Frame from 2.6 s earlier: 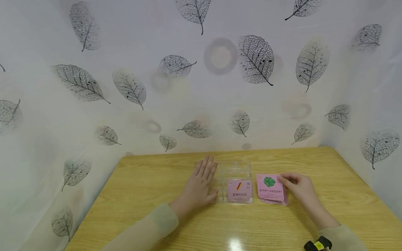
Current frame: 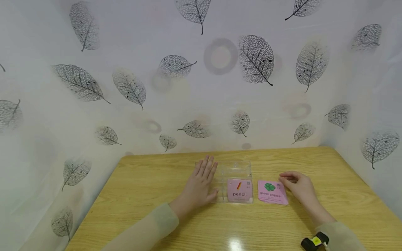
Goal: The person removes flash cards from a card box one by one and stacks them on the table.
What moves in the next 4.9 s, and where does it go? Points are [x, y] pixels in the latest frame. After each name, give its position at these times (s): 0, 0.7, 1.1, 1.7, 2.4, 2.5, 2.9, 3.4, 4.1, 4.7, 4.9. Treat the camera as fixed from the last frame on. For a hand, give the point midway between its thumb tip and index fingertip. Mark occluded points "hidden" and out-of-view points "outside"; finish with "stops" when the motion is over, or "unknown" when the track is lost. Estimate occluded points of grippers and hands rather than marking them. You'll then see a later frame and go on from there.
right hand: [281, 178] [276, 179] [272, 178] [266, 179] [261, 180] [260, 181] [256, 181] [255, 183] [252, 183] stops

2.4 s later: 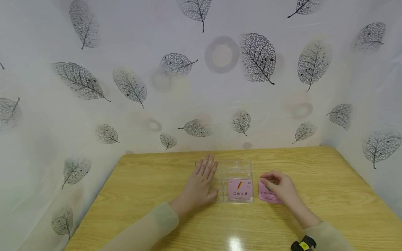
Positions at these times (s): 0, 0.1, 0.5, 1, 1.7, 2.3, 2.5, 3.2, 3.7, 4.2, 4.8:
right hand: [261, 180] [261, 180] [257, 181] [255, 182] [253, 183] stops

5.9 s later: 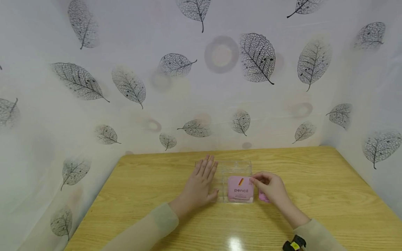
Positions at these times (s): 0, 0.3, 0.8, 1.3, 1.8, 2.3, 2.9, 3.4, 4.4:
pink pencil flash card: [241, 188] [242, 186] [242, 184] [244, 183] [245, 184] [247, 185] [250, 185] [252, 185] [258, 185]
right hand: [251, 180] [252, 179] [254, 177] [256, 176] [256, 177] [258, 177] [260, 176] [262, 177] [269, 177]

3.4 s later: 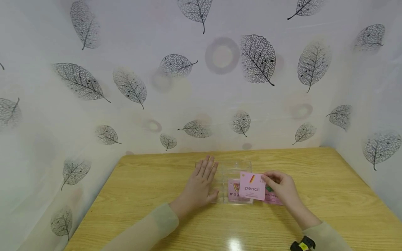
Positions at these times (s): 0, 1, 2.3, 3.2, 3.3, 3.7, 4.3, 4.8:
pink pencil flash card: [252, 186] [258, 186] [265, 186] [271, 187] [272, 187] [273, 188] [275, 189] [277, 189]
right hand: [262, 177] [269, 177] [277, 177] [281, 178] [282, 178] [283, 179] [285, 179] [288, 180]

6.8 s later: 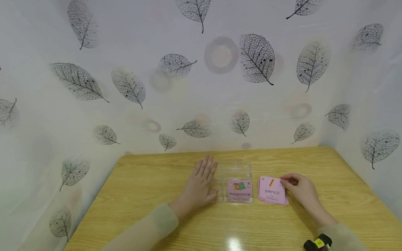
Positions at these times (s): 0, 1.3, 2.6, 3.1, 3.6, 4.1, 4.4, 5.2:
right hand: [283, 181] [282, 179] [274, 177] [272, 179] [269, 179] [268, 180] [266, 180] [261, 183]

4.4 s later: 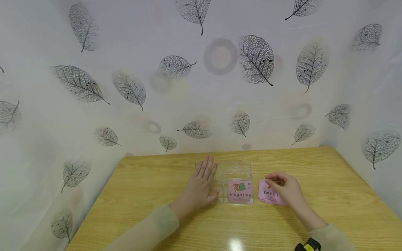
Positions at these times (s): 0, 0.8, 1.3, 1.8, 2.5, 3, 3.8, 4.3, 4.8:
right hand: [266, 181] [261, 183] [258, 184] [256, 185] [253, 186] stops

